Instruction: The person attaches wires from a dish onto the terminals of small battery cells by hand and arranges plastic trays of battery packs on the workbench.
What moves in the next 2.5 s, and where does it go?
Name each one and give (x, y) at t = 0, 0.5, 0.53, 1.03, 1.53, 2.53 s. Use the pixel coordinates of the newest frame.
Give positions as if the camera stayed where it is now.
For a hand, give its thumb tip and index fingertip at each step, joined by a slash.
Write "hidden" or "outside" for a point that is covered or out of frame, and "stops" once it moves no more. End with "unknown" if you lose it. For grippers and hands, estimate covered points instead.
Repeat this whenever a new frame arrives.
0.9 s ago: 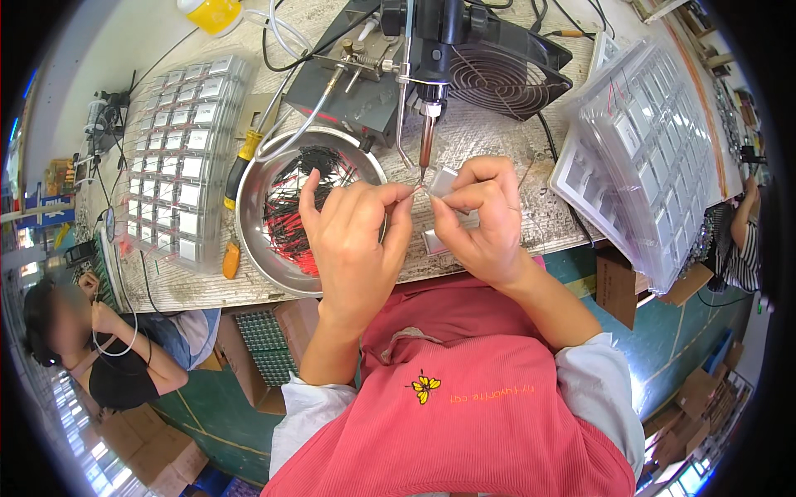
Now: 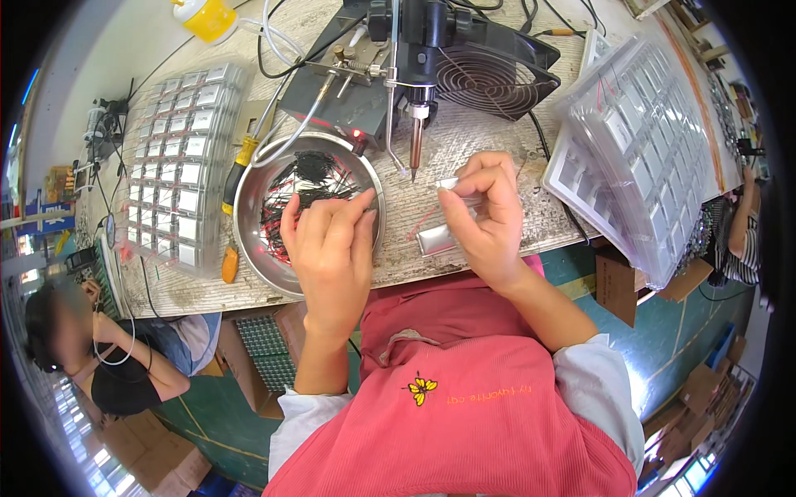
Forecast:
small silver battery cell: (450, 185) (442, 181) (442, 181) (437, 178) stops
short red wire: (422, 219) (413, 219) (412, 219) (410, 209) stops
short black wire: (373, 201) (388, 195) (389, 194) (398, 187) stops
left hand: (369, 217)/(370, 198) (379, 205)/(377, 197) (380, 204)/(378, 196) (389, 199)/(384, 192) (397, 196)/(390, 191) (399, 198)/(393, 193)
right hand: (440, 196)/(457, 191) (434, 195)/(448, 189) (433, 194)/(447, 188) (425, 192)/(440, 185) (423, 195)/(439, 190) (425, 196)/(437, 192)

